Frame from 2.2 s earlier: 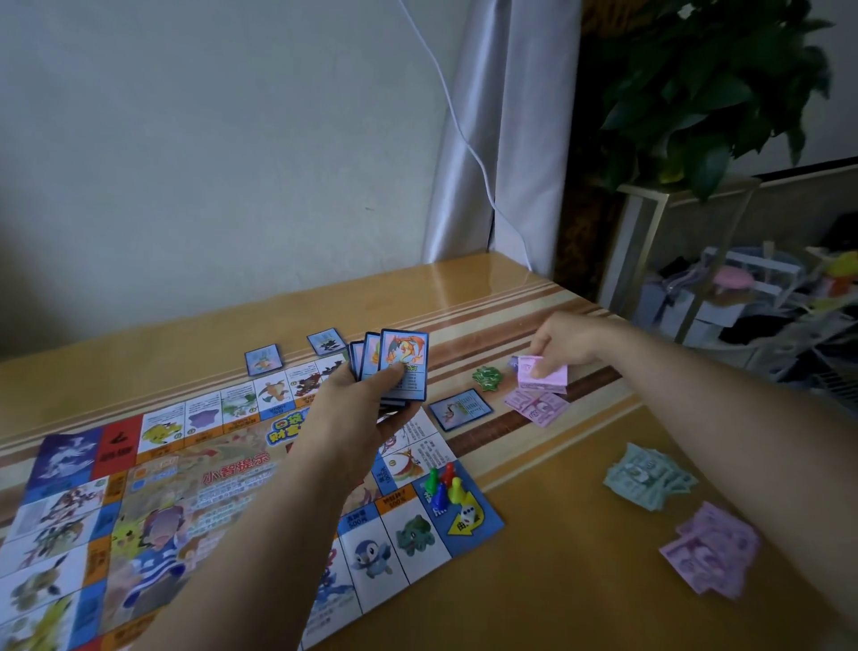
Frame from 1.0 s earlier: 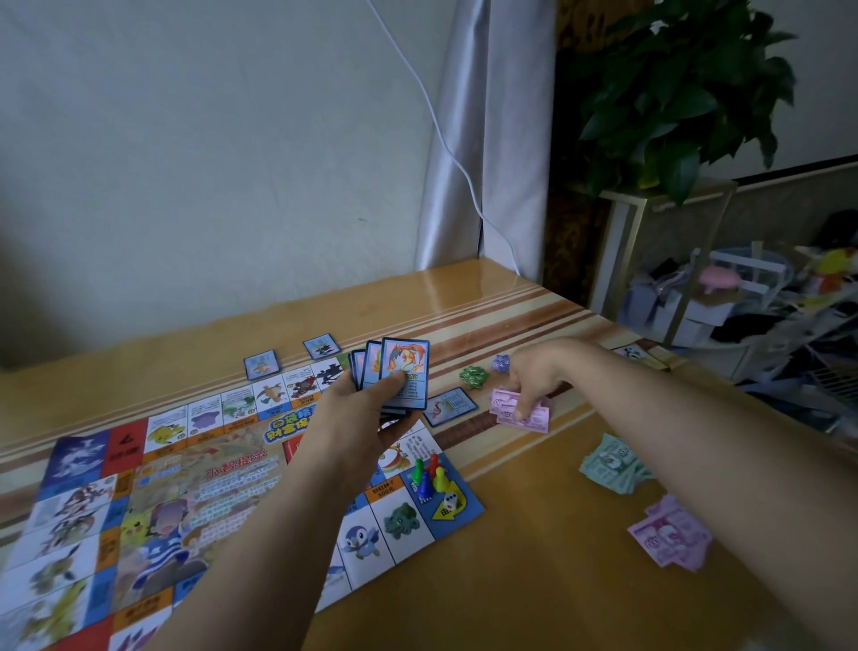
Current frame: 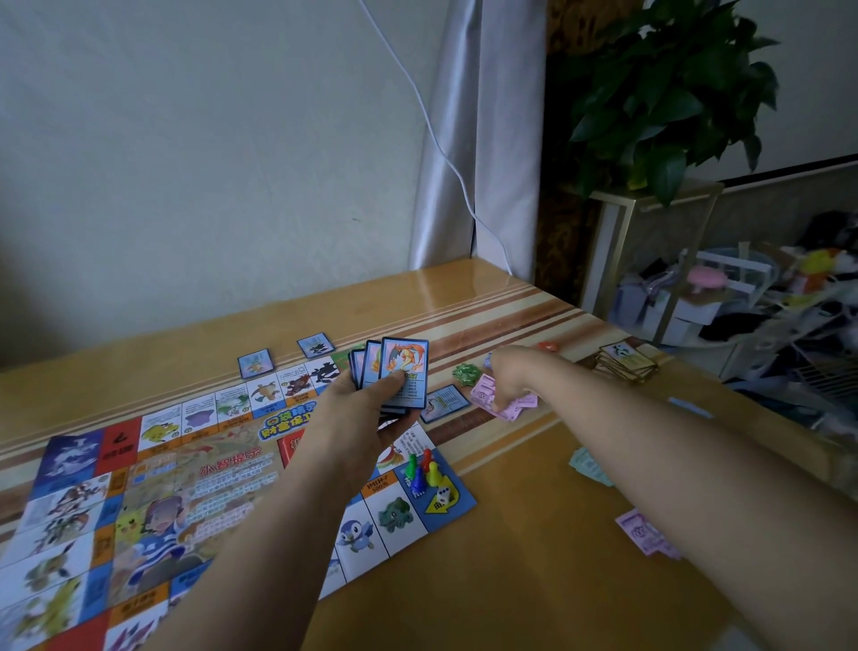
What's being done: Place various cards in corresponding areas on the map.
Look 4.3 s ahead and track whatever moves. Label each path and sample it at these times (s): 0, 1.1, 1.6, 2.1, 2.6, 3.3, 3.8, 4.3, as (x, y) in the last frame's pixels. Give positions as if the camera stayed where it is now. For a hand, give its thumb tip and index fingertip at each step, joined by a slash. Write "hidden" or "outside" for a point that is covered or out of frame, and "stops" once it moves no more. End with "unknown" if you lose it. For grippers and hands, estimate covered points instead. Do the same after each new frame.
pink play banknotes: (499, 399) (657, 533) (657, 535) hidden hidden hidden hidden hidden
blue card with orange dragon: (404, 373) (513, 411) (479, 432) (366, 476) (374, 395) (384, 385) (192, 508) (41, 509)
blue card with flame bird: (374, 361) (477, 394) (443, 417) (320, 473) (224, 482) (72, 508) outside outside
left hand: (402, 370)/(401, 364) (510, 408)/(509, 399) (478, 430)/(477, 420) (358, 486)/(360, 470) (245, 486)/(242, 462) (101, 505)/(96, 489) outside outside
right hand: (494, 404)/(509, 390) (673, 530)/(630, 506) (592, 460)/(558, 452) (363, 454)/(372, 451) (388, 401)/(381, 353) (383, 401)/(384, 354) (216, 486)/(203, 489) (42, 484)/(31, 470)

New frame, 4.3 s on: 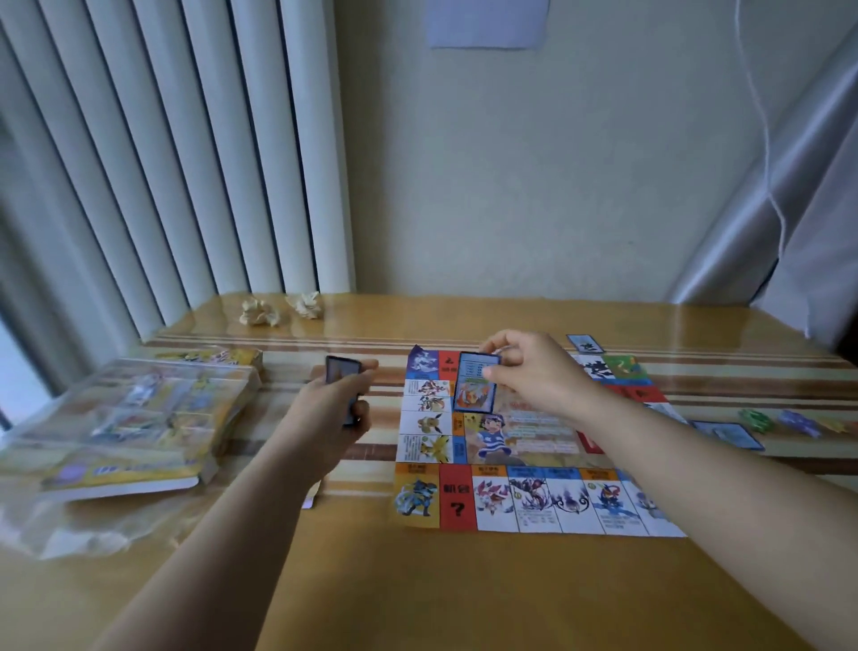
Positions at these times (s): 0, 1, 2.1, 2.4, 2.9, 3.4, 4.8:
blue card with orange dragon: (476, 383) (380, 362) (626, 329) (616, 341) (610, 346) hidden (610, 343)
blue card with flame bird: (345, 383) (342, 353) hidden hidden hidden (552, 340) (811, 413)
left hand: (376, 375)/(382, 366) (362, 363)/(365, 352) (561, 338)/(564, 335) (560, 352)/(562, 349) (573, 339)/(566, 345) (533, 299)/(582, 330) (689, 381)/(709, 388)
right hand: (481, 367)/(476, 357) (479, 356)/(464, 355) (639, 334)/(637, 330) (626, 339)/(621, 340) (621, 345)/(617, 346) (564, 304)/(571, 315) (800, 403)/(780, 397)

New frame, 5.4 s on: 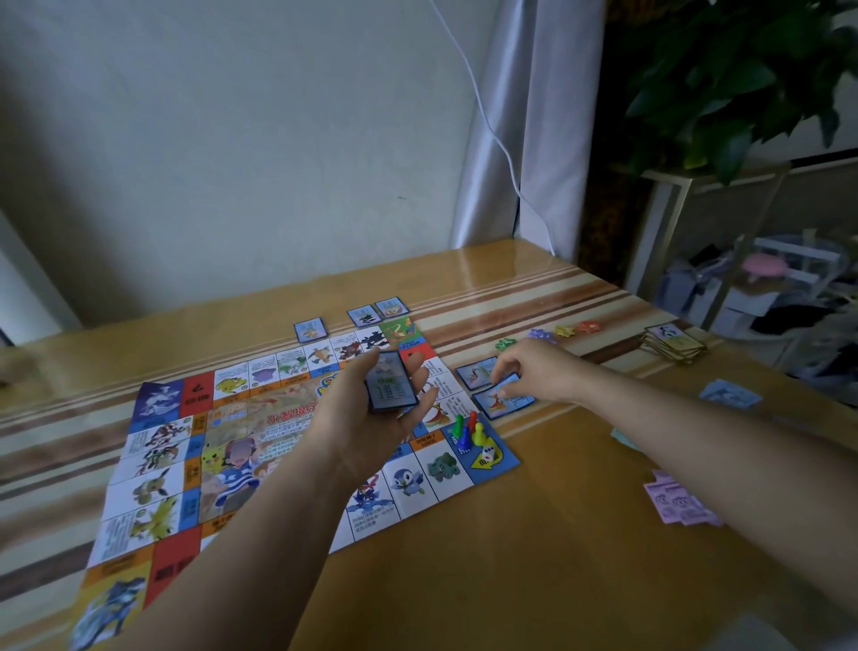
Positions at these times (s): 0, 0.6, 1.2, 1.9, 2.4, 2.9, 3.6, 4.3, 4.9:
blue card with pale creature: (389, 381) (389, 427) (330, 338) (210, 322) (61, 390) (33, 422) (199, 348) (189, 367) (190, 369)
blue card with penguin: hidden hidden (230, 363) (39, 335) outside outside hidden hidden hidden
left hand: (384, 350)/(413, 350) (389, 433)/(400, 405) (287, 358)/(287, 358) (142, 327)/(132, 323) outside outside (123, 416)/(151, 396) (132, 421)/(157, 405) (128, 415)/(156, 388)
right hand: (492, 392)/(489, 378) (379, 398)/(398, 394) (319, 326)/(326, 333) (217, 293)/(213, 299) (154, 361)/(132, 369) (102, 376)/(94, 381) (181, 334)/(174, 328) (169, 358)/(164, 352) (166, 345)/(165, 341)

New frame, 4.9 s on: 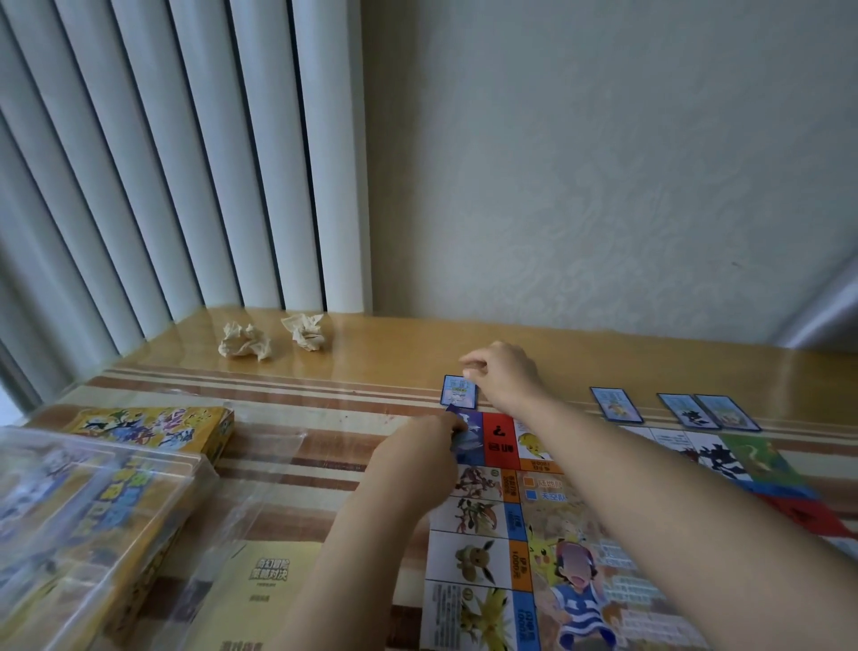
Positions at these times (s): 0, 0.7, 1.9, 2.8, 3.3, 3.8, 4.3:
blue card with penguin: hidden (569, 537) outside outside stops
left hand: (440, 441)/(462, 417) (502, 405)/(648, 490) outside outside outside outside outside
right hand: (465, 367)/(460, 359) (553, 487)/(593, 499) outside outside outside outside outside

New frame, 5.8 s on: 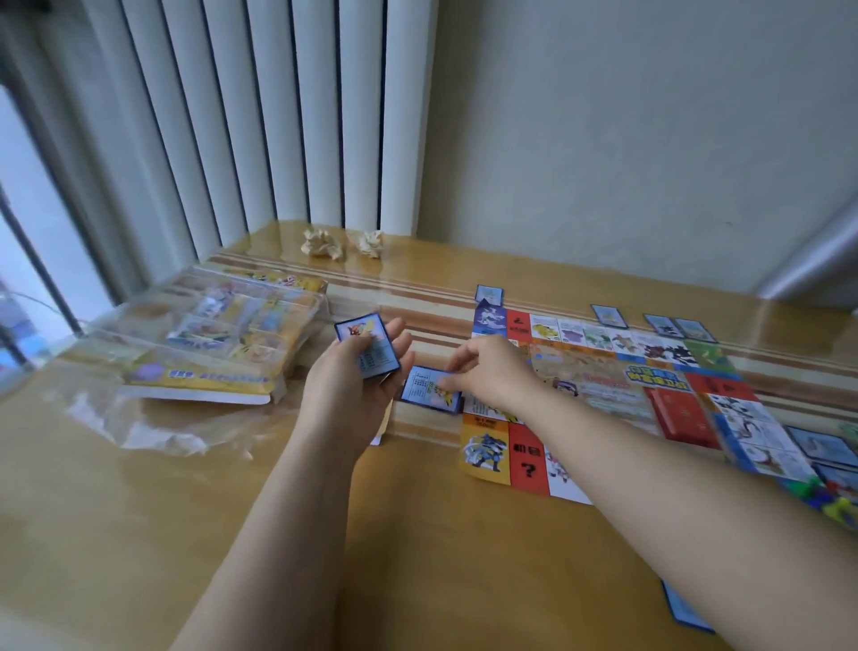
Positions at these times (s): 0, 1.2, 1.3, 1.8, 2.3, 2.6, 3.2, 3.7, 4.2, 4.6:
blue card with colorful bird: (367, 345) (575, 339) (629, 335) outside outside (851, 402) (712, 331) (572, 320) (464, 323) (445, 344)
blue card with dark creature: hidden (505, 354) (527, 359) (607, 389) (638, 401) (637, 399) (503, 342) (398, 311) (431, 293) (441, 293)
left hand: (375, 332)/(389, 323) (530, 346)/(536, 350) (546, 348)/(558, 351) (619, 385)/(628, 384) (648, 394)/(663, 389) (647, 392)/(661, 386) (514, 336)/(528, 332) (426, 312)/(431, 293) (441, 308)/(446, 300) (416, 324)/(422, 306)
right hand: (433, 384)/(445, 373) (587, 327)/(598, 338) (644, 324)/(656, 330) outside outside outside (729, 322)/(718, 307) (568, 294)/(571, 294) (517, 321)/(513, 330) (523, 387)/(515, 357)

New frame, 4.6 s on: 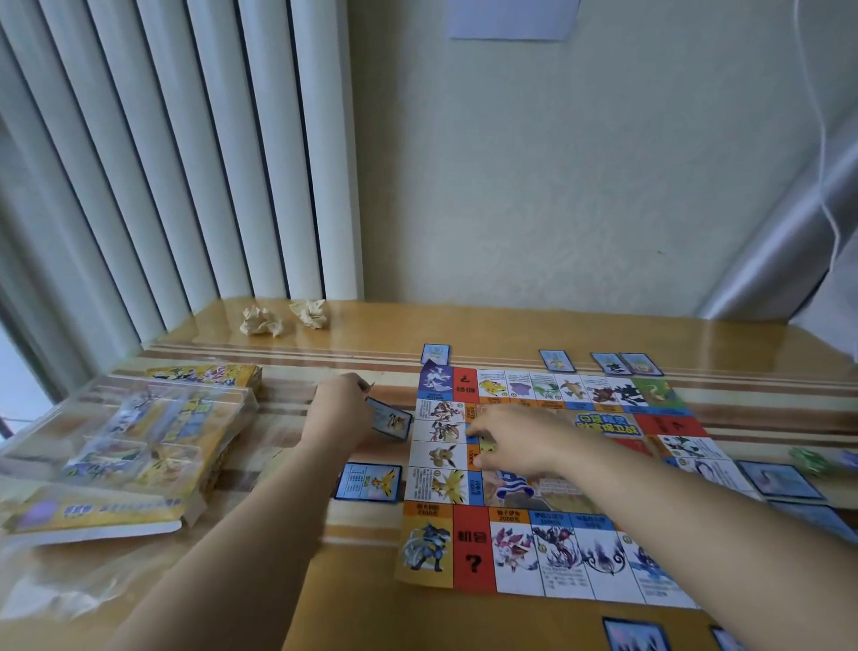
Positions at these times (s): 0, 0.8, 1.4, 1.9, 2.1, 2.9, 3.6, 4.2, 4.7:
blue card with dark creature: (372, 371) (394, 368) (476, 393) (561, 533) outside outside hidden hidden hidden
left hand: (355, 402)/(362, 380) (426, 368)/(395, 386) (432, 311)/(522, 391) (557, 514)/(545, 485) (566, 632)/(555, 583) outside outside/(803, 607) outside outside
right hand: (468, 458)/(461, 423) (466, 449)/(459, 411) (493, 364)/(500, 369) (566, 500)/(571, 490) (564, 615)/(569, 602) outside/(619, 641) (851, 637)/(801, 573) outside outside

